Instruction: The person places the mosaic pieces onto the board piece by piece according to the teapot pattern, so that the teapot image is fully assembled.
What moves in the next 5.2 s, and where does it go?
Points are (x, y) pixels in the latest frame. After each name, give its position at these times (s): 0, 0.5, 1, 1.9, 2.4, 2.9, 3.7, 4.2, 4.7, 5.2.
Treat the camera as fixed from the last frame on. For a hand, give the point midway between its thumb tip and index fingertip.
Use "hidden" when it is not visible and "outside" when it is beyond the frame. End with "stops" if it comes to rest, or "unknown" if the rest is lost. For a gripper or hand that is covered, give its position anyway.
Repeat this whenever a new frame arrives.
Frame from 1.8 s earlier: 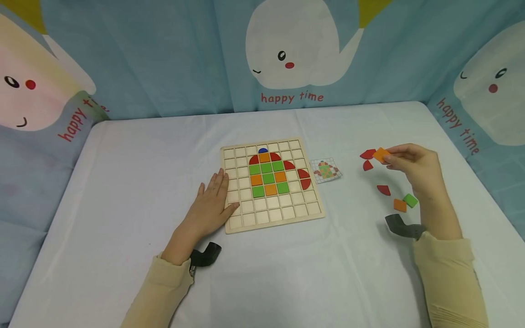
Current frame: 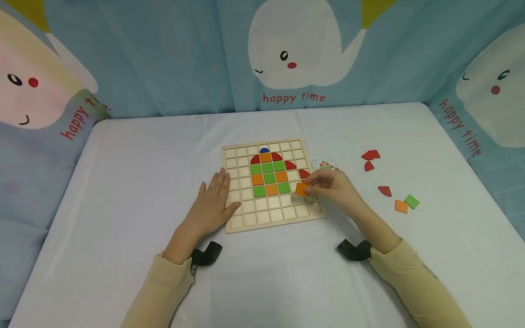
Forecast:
orange square tile: (303, 190) (272, 197) (265, 201) (262, 204) stops
right hand: (300, 188) (269, 196) (260, 200) (258, 203) (258, 201) (259, 201) (288, 201) (317, 198) (347, 195) (376, 191)

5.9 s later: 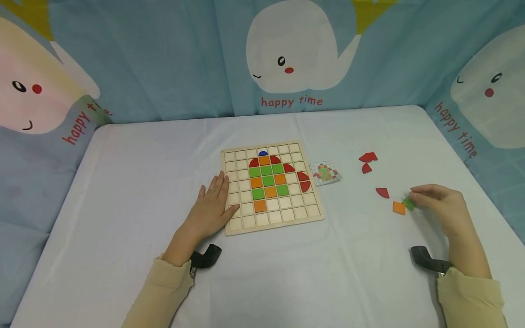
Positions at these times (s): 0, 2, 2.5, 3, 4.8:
green square tile: (409, 203) (410, 201) (411, 198) (415, 192) (338, 193)
right hand: (407, 194) (409, 205) (411, 200) (413, 195) (334, 194)

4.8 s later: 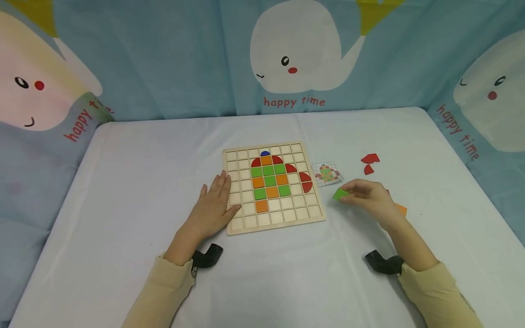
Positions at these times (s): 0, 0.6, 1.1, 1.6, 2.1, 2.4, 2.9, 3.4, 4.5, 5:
green square tile: (340, 194) (305, 199) (289, 201) (279, 202) (276, 202) stops
right hand: (336, 195) (300, 200) (284, 201) (274, 202) (270, 203) (270, 202) (271, 202) (271, 201) (276, 198) (292, 204)

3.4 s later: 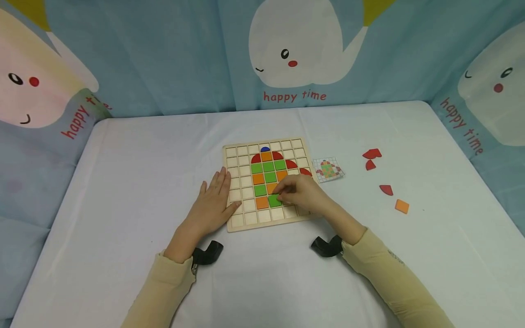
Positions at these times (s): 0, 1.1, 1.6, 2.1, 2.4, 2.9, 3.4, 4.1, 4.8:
right hand: (271, 198) (277, 195) (292, 201) (322, 202) (341, 200) (365, 196) (388, 193) (402, 199) (402, 201)

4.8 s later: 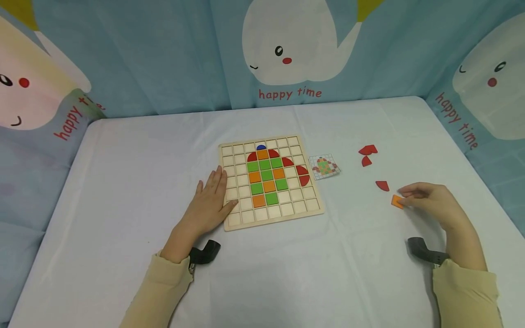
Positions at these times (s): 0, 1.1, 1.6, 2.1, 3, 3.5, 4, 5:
orange square tile: (398, 201) (397, 201) (395, 202) (395, 203) (378, 198) (370, 201) (351, 201) (296, 195)
right hand: (398, 197) (393, 204) (392, 205) (392, 205) (375, 201) (366, 204) (346, 204) (290, 198)

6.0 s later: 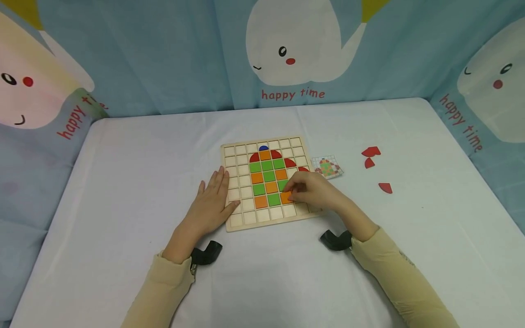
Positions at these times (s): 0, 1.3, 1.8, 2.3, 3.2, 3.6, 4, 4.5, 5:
right hand: (282, 196) (282, 194) (293, 193) (330, 187) (383, 184) (388, 186) (385, 187) stops

